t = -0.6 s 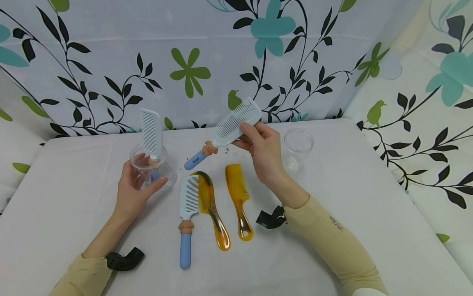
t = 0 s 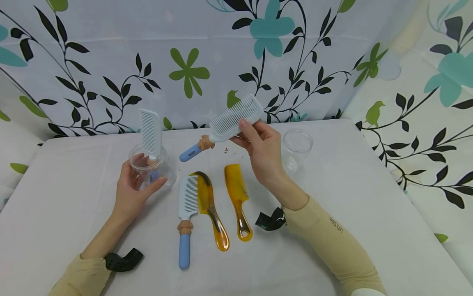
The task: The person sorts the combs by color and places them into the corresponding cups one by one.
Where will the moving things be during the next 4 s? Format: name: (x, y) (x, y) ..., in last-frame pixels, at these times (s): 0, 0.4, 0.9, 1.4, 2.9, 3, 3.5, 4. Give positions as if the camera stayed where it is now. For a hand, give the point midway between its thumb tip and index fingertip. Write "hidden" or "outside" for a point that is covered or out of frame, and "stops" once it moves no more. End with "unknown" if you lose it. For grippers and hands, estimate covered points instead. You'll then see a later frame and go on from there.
light blue comb with bear handle: (218, 133) (218, 130) (213, 124) (207, 121) (174, 117) (170, 119) (166, 128) (163, 133)
right hand: (235, 119) (236, 116) (233, 111) (226, 109) (191, 106) (186, 109) (175, 120) (170, 124)

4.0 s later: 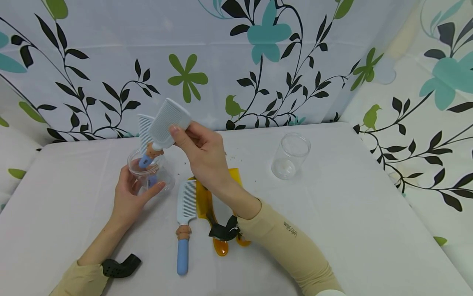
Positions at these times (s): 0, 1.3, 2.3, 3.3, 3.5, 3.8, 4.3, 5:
light blue comb with bear handle: (161, 137) (156, 144) (152, 148) (148, 149) (148, 149) (146, 149) (146, 148) (151, 151)
right hand: (169, 128) (161, 137) (156, 143) (153, 152) (151, 153) (151, 156) (152, 157) (156, 156)

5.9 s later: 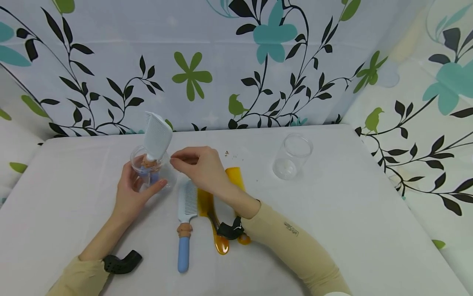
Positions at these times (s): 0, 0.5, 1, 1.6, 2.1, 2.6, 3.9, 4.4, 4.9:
right hand: (169, 160) (176, 169) (184, 176) (186, 182) (191, 187) (194, 193) (186, 200) (183, 197) (181, 198)

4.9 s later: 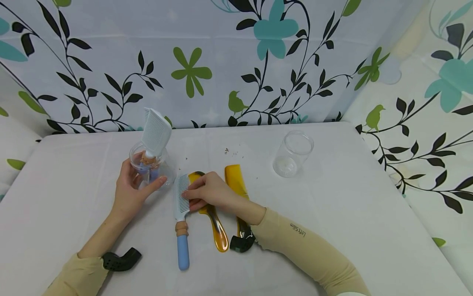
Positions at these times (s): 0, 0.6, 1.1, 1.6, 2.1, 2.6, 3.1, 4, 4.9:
light blue comb with bear handle: (181, 217) (181, 217) (181, 213) (181, 206) (182, 198) (184, 190) (184, 177) (187, 150) (182, 126)
right hand: (180, 195) (181, 193) (182, 190) (183, 182) (186, 176) (190, 168) (194, 158) (199, 136) (196, 116)

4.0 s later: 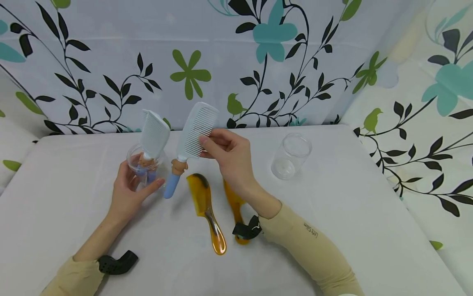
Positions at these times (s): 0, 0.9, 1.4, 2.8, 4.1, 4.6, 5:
light blue comb with bear handle: (186, 152) (181, 128) (176, 124) (158, 142) stops
right hand: (198, 138) (195, 119) (190, 115) (165, 133) (161, 141) (158, 146) (160, 146)

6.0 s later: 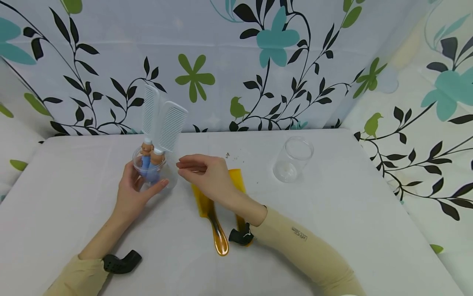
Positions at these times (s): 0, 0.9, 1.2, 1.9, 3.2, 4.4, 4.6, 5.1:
left hand: (152, 169) (152, 169) (152, 168) (152, 170) (153, 170) (156, 189) (185, 187) (216, 180)
right hand: (176, 166) (235, 173) (250, 171) (280, 165) (291, 157) (285, 161) stops

